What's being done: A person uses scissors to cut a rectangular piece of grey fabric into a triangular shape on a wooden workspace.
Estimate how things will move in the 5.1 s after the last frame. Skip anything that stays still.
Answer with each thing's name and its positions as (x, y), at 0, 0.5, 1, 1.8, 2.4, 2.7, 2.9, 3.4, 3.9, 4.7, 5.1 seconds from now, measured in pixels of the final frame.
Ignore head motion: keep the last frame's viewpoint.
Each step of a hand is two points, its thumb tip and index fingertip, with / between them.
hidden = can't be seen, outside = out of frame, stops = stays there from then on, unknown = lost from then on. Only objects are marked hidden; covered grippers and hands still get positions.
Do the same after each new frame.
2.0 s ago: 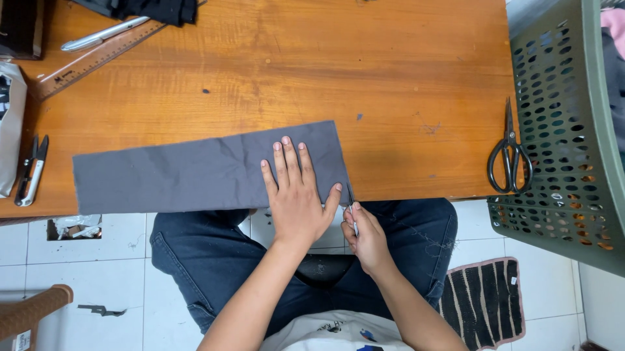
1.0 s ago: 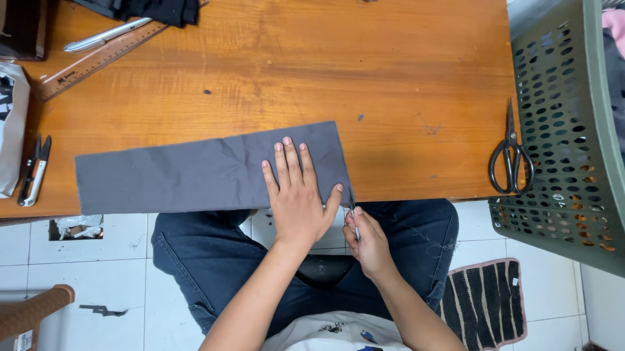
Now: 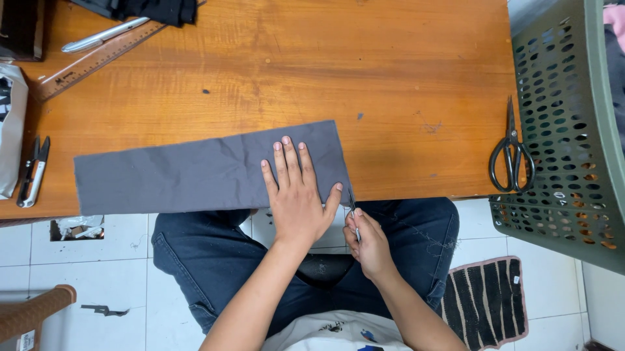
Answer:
small silver thread snips: (354, 217) (353, 215) (352, 212) (352, 211) (353, 218) (354, 221) (353, 221) (368, 243) (362, 223) (356, 211) (354, 225)
left hand: (340, 184)/(301, 144) (340, 184)/(301, 145) (340, 184)/(302, 144) (340, 185)/(302, 144) (340, 197)/(304, 158) (329, 178)/(315, 143) (329, 177)/(314, 142) (328, 170)/(309, 131) (334, 179)/(311, 126) (339, 198)/(313, 127) (345, 207)/(324, 147)
right hand: (357, 208)/(353, 230) (358, 205)/(352, 226) (357, 202)/(351, 224) (356, 200)/(350, 222) (357, 211)/(352, 233) (357, 211)/(352, 233) (357, 212)/(348, 232) (367, 246)/(356, 242) (366, 216)/(355, 235) (358, 200)/(346, 218) (355, 213)/(348, 234)

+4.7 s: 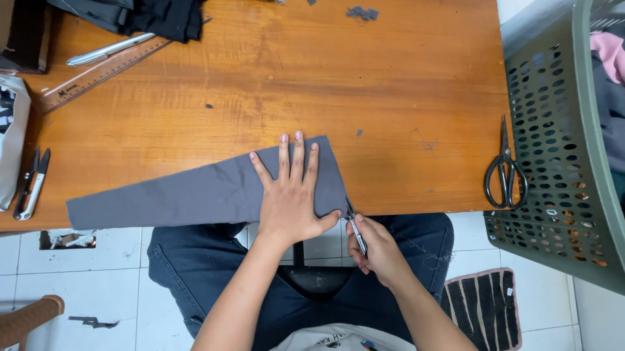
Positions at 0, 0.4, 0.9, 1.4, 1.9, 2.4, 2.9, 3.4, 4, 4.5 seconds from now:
small silver thread snips: (355, 227) (354, 241) (352, 242) (356, 241) (354, 236) stops
left hand: (339, 214)/(315, 145) (345, 223)/(326, 164) (340, 208)/(336, 167) (338, 211)/(333, 169) (335, 209)/(321, 163) stops
right hand: (357, 216)/(346, 233) (355, 229)/(348, 250) (354, 229)/(344, 248) (358, 226)/(348, 247) stops

